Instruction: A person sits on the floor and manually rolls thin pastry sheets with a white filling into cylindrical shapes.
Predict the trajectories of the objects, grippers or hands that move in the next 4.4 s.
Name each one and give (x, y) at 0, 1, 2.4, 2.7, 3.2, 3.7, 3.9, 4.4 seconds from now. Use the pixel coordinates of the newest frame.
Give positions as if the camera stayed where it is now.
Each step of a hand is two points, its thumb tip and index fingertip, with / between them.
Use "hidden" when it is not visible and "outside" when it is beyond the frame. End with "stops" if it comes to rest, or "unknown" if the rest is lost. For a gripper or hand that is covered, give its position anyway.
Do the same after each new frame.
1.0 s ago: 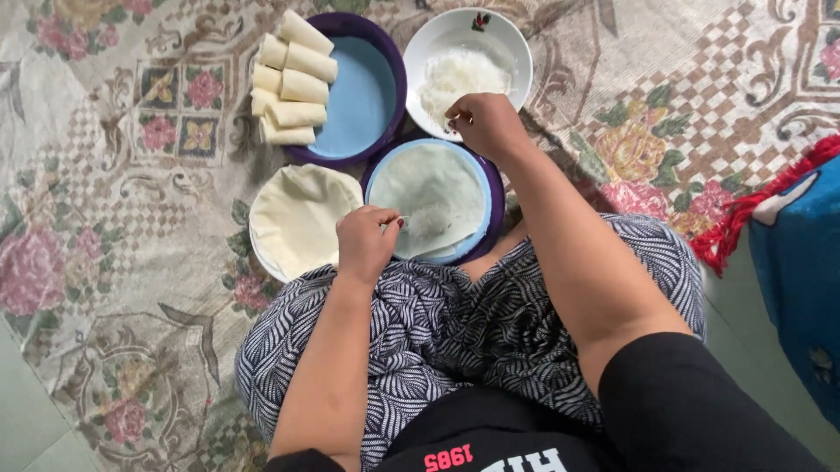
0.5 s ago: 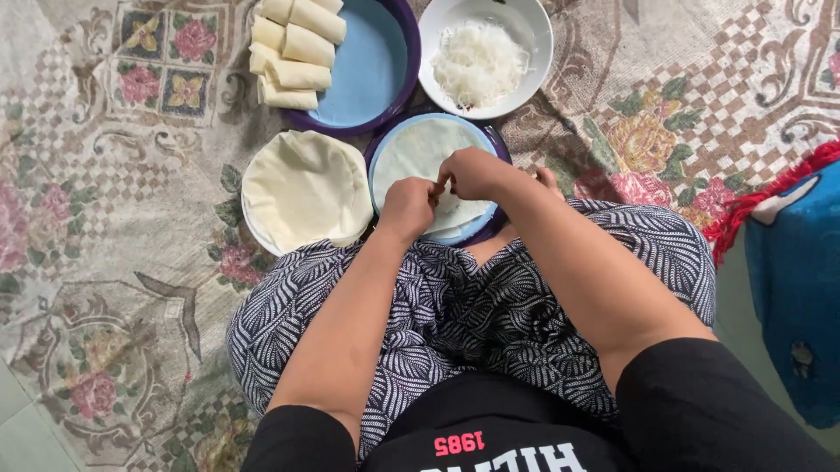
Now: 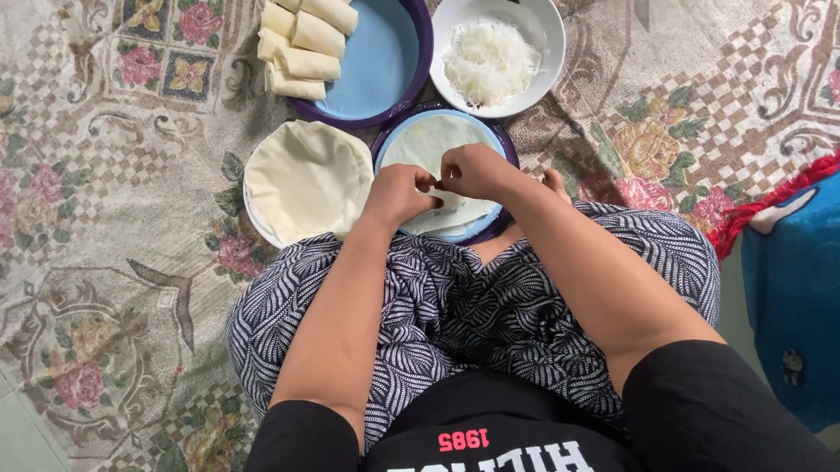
left hand: (439, 203)/(432, 188) (418, 194)/(427, 197) (393, 198)/(401, 196) (397, 203)/(404, 208) (397, 205)/(405, 216) (399, 194)/(407, 193) (408, 198)/(431, 176) (421, 197)/(434, 187)
right hand: (443, 186)/(446, 183) (468, 181)/(453, 186) (460, 195)/(437, 187) (467, 196)/(446, 197) (478, 188)/(454, 191) (472, 188)/(448, 178) (463, 199)/(443, 188) (465, 191)/(447, 180)

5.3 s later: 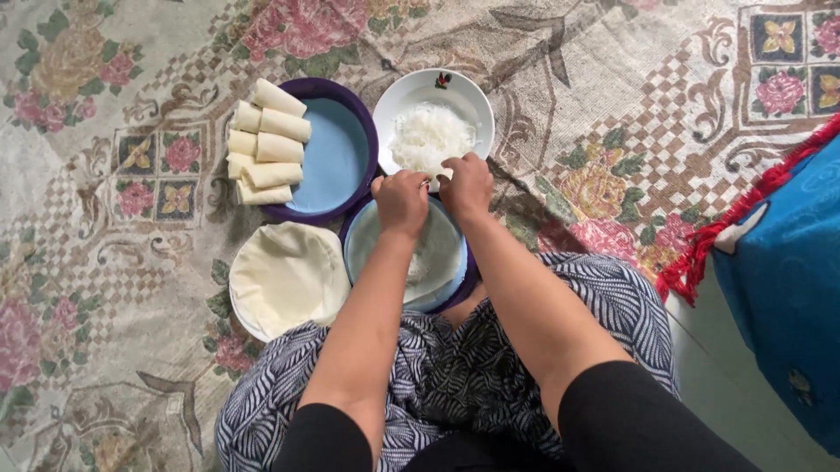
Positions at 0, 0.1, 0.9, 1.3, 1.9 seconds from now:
left hand: (426, 186)/(427, 180) (432, 176)/(438, 167) (427, 157)/(431, 153) (415, 144)/(420, 142) (396, 133)/(400, 134)
right hand: (441, 179)/(446, 169) (440, 180)/(443, 169) (434, 173)/(437, 167) (440, 177)/(443, 147) (433, 172)/(433, 173)

